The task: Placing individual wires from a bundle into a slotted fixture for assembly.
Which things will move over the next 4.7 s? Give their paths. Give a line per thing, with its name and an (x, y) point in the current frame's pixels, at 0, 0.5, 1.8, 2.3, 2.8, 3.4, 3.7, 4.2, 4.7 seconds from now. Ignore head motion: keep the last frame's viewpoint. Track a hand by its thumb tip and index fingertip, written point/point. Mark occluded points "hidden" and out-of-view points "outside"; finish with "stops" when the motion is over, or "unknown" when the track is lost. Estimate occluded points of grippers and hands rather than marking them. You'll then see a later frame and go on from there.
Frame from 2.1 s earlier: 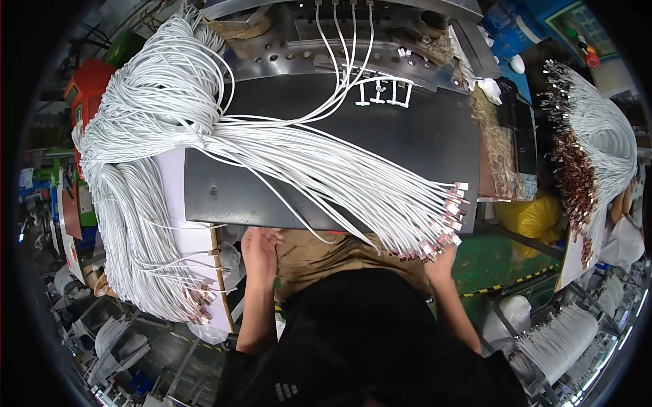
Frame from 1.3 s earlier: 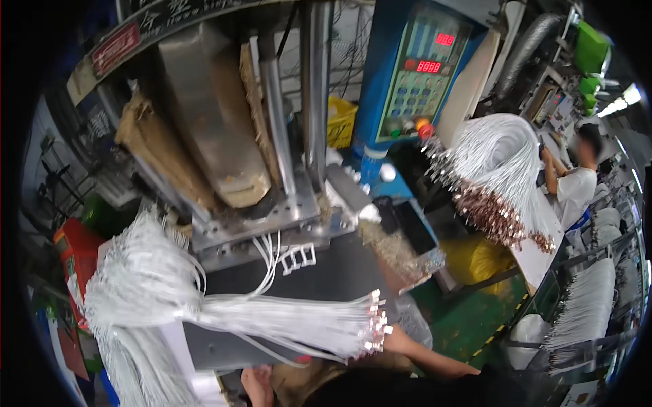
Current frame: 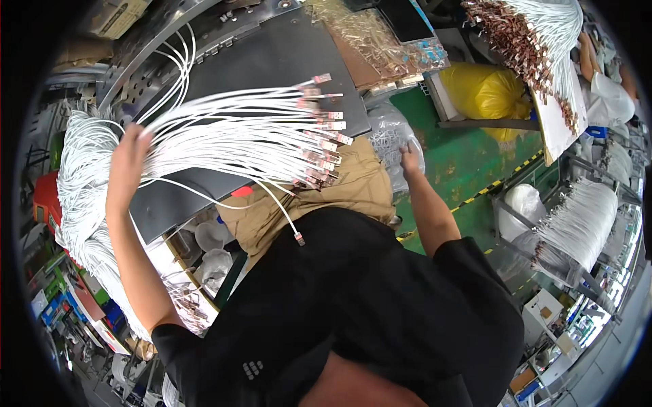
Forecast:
large bundle of white cables: (209, 137) (186, 148) (174, 154) stops
slotted metal fixture bar: (214, 49) (214, 49) (214, 49) (233, 34) (239, 41) (237, 50) (238, 49) (241, 50) (243, 53)
bunch of four white cables: hidden hidden (223, 169) (203, 94) (224, 95) (230, 100) (228, 98) (234, 98) (236, 101)
left hand: (149, 139)/(143, 138) (247, 103)/(243, 85) (248, 124)/(263, 142) (211, 55)/(227, 57) (239, 68)/(247, 75) (247, 74)/(246, 82) (237, 67)/(239, 77) (236, 65)/(246, 72) (231, 76)/(234, 89)
right hand: (399, 146)/(399, 146) (286, 99)/(273, 62) (241, 113)/(221, 102) (249, 44)/(236, 28) (256, 42)/(252, 46) (250, 56)/(248, 47) (249, 60)/(250, 44) (252, 66)/(257, 49) (258, 65)/(257, 53)

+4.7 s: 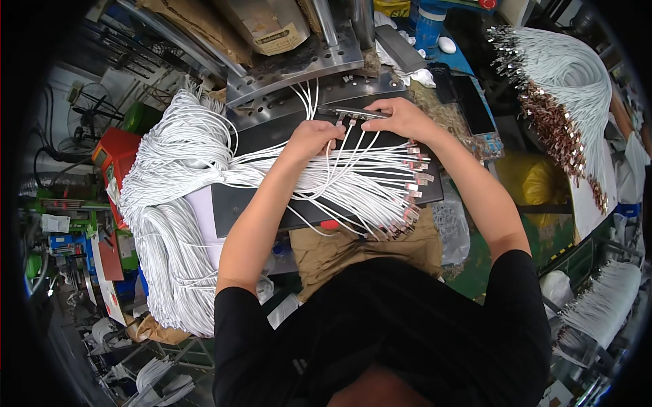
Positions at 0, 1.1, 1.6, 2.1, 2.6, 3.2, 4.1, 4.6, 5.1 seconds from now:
white plastic runner: hidden hidden (311, 87) (331, 103) stops
slotted metal fixture bar: (354, 113) (354, 124) (354, 124) (334, 110) hidden hidden (299, 53) hidden hidden
slotted metal fixture bar: hidden hidden (310, 81) (347, 94) stops
bunch of four white cables: (310, 108) (284, 102) (233, 159) hidden hidden hidden hidden hidden hidden
bunch of four white cables: (346, 151) (356, 161) (356, 161) (339, 140) (305, 71) (307, 96) (310, 91) (307, 104) (307, 104)
left hand: (342, 129)/(341, 140) (306, 101)/(314, 115) (243, 168)/(245, 170) (353, 162)/(345, 159) (313, 85)/(312, 89) (291, 77)/(286, 62) (294, 73)/(286, 60) (272, 236)/(283, 238) (276, 240)/(281, 240)
right hand: (367, 128)/(365, 117) (319, 40)/(322, 32) (333, 71)/(337, 62) (366, 106)/(360, 95) (322, 32)/(319, 37) (300, 77)/(299, 58) (322, 71)/(323, 58) (419, 227)/(417, 221) (429, 232)/(426, 209)

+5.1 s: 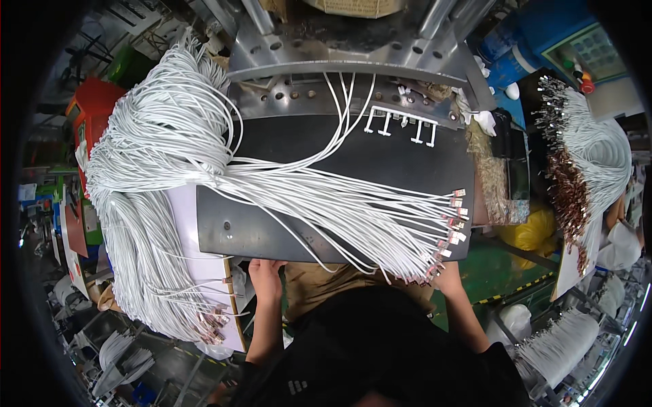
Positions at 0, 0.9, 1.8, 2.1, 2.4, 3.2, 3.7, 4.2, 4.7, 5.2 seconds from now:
large bundle of white cables: (295, 191) (307, 194) (302, 189) (329, 205) (313, 194) (312, 210) stops
white plastic runner: (401, 124) (410, 139) hidden hidden hidden hidden hidden hidden hidden hidden
slotted metal fixture bar: (396, 108) (396, 108) (396, 108) (396, 108) (396, 108) (396, 108) (396, 108) (392, 113) (388, 119) (389, 125)
bunch of four white cables: hidden hidden hidden hidden hidden (384, 217) (364, 163) (372, 173) (380, 178) (375, 178)
left hand: (265, 249)/(270, 248) (378, 212)/(388, 184) (302, 172)/(289, 154) (388, 176)/(386, 160) (300, 155)/(296, 146) (391, 224)/(393, 236) (377, 128)/(383, 131) (391, 154)/(387, 153) (403, 157)/(401, 156) (396, 155)/(395, 161)
right hand: (427, 265)/(430, 241) (400, 153)/(399, 132) (478, 238)/(475, 234) (410, 196)/(417, 161) (390, 166)/(392, 144) (403, 188)/(402, 174) (410, 183)/(405, 173) (412, 138)/(400, 132) (408, 138)/(401, 126) (413, 144)/(405, 129)

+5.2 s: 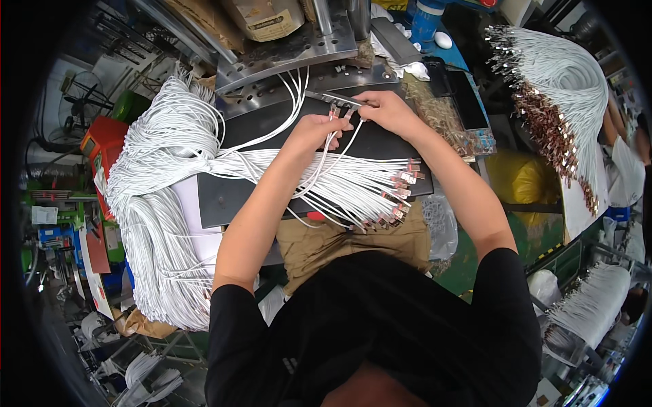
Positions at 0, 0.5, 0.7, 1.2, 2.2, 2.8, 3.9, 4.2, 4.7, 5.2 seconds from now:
slotted metal fixture bar: hidden hidden hidden hidden (288, 44) (290, 47) (326, 88) stops
slotted metal fixture bar: (338, 100) (343, 102) (341, 106) (342, 108) (342, 111) (343, 118) (322, 105) hidden hidden hidden
bunch of four white cables: (297, 96) (297, 96) (297, 96) (297, 96) (297, 96) (282, 88) hidden hidden hidden hidden
bunch of four white cables: (334, 142) (335, 144) (337, 146) (335, 147) (334, 151) (344, 155) (329, 135) (300, 74) (309, 75) (303, 86)
left hand: (346, 119)/(349, 127) (337, 126)/(335, 133) (340, 126)/(339, 132) (338, 121)/(339, 126) (328, 130)/(324, 140) (299, 87)/(305, 98) (342, 162)/(334, 160) (314, 93)/(307, 98) (293, 55)/(283, 45) (287, 62)/(280, 46)
right hand: (360, 108)/(354, 101) (354, 117)/(355, 106) (355, 125)/(356, 111) (354, 125)/(356, 112) (352, 128)/(354, 116) (304, 25)/(309, 21) (357, 104)/(351, 93) (321, 33)/(323, 33) (316, 42)/(313, 30) (297, 60)/(303, 45)

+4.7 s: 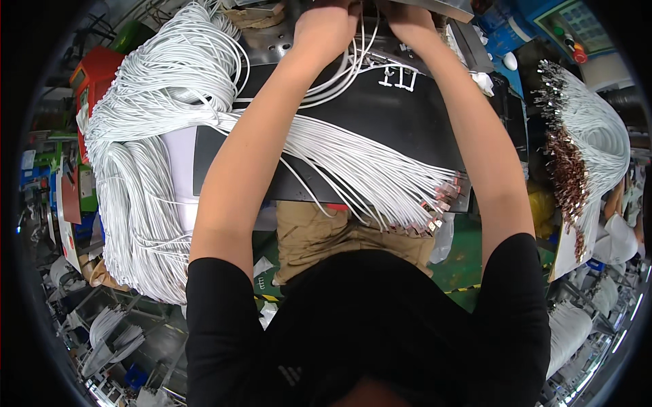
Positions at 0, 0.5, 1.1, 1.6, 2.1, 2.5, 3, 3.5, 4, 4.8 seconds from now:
large bundle of white cables: (301, 140) (301, 140) (301, 140) (301, 140) (301, 140) (301, 140) (306, 119) (320, 120) (336, 132) (330, 133)
white plastic runner: (392, 74) (392, 74) (392, 74) (392, 74) (392, 74) (392, 74) (454, 184) hidden hidden hidden
bunch of four white cables: (362, 41) (354, 51) (356, 58) stops
left hand: (357, 14)/outside (344, 19)/outside (297, 215)/(307, 227) (263, 200)/(270, 203) (272, 202)/(278, 201) (324, 223)/(318, 204) (326, 118)/(326, 95) (311, 103)/(293, 96) (330, 107)/(329, 94) (317, 76)/(306, 74)
right hand: (383, 9)/outside (361, 21)/(372, 6) (502, 199)/(492, 210) (423, 231)/(436, 208) (431, 228)/(444, 207) (482, 195)/(469, 211) (479, 175)/(466, 181) (478, 216)/(477, 210) (423, 115)/(420, 88) (403, 107)/(397, 92)

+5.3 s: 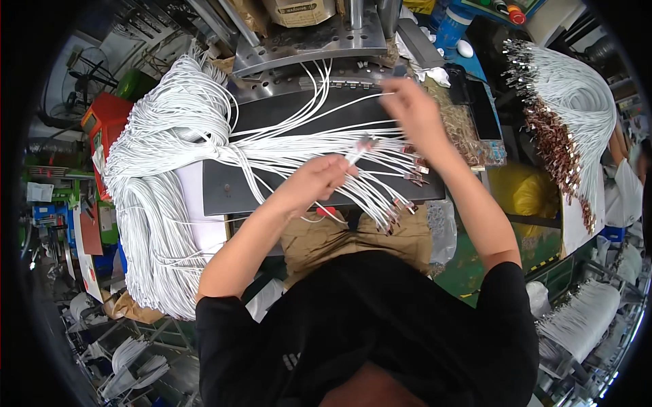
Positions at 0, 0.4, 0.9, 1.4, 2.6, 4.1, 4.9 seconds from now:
slotted metal fixture bar: (346, 84) (346, 84) (349, 89) (347, 94) (361, 95) (364, 102) (363, 110)
bunch of four white cables: (320, 88) (320, 88) (320, 88) (320, 88) (320, 88) (320, 88) (310, 77)
bunch of four white cables: (346, 163) (336, 120) (340, 127) (345, 131) (346, 133) (350, 140) (360, 146)
left hand: (351, 165)/(358, 177) (342, 95)/(352, 104) (354, 112)/(354, 117) (361, 119)/(360, 123) (347, 110)/(346, 117) (347, 119)/(342, 130) (325, 75)/(323, 86)
right hand: (362, 121)/(357, 110) (367, 115)/(372, 113) (366, 100)/(357, 77) (365, 100)/(360, 92) (368, 110)/(369, 100) (372, 120)/(374, 109) (333, 17)/(336, 15)

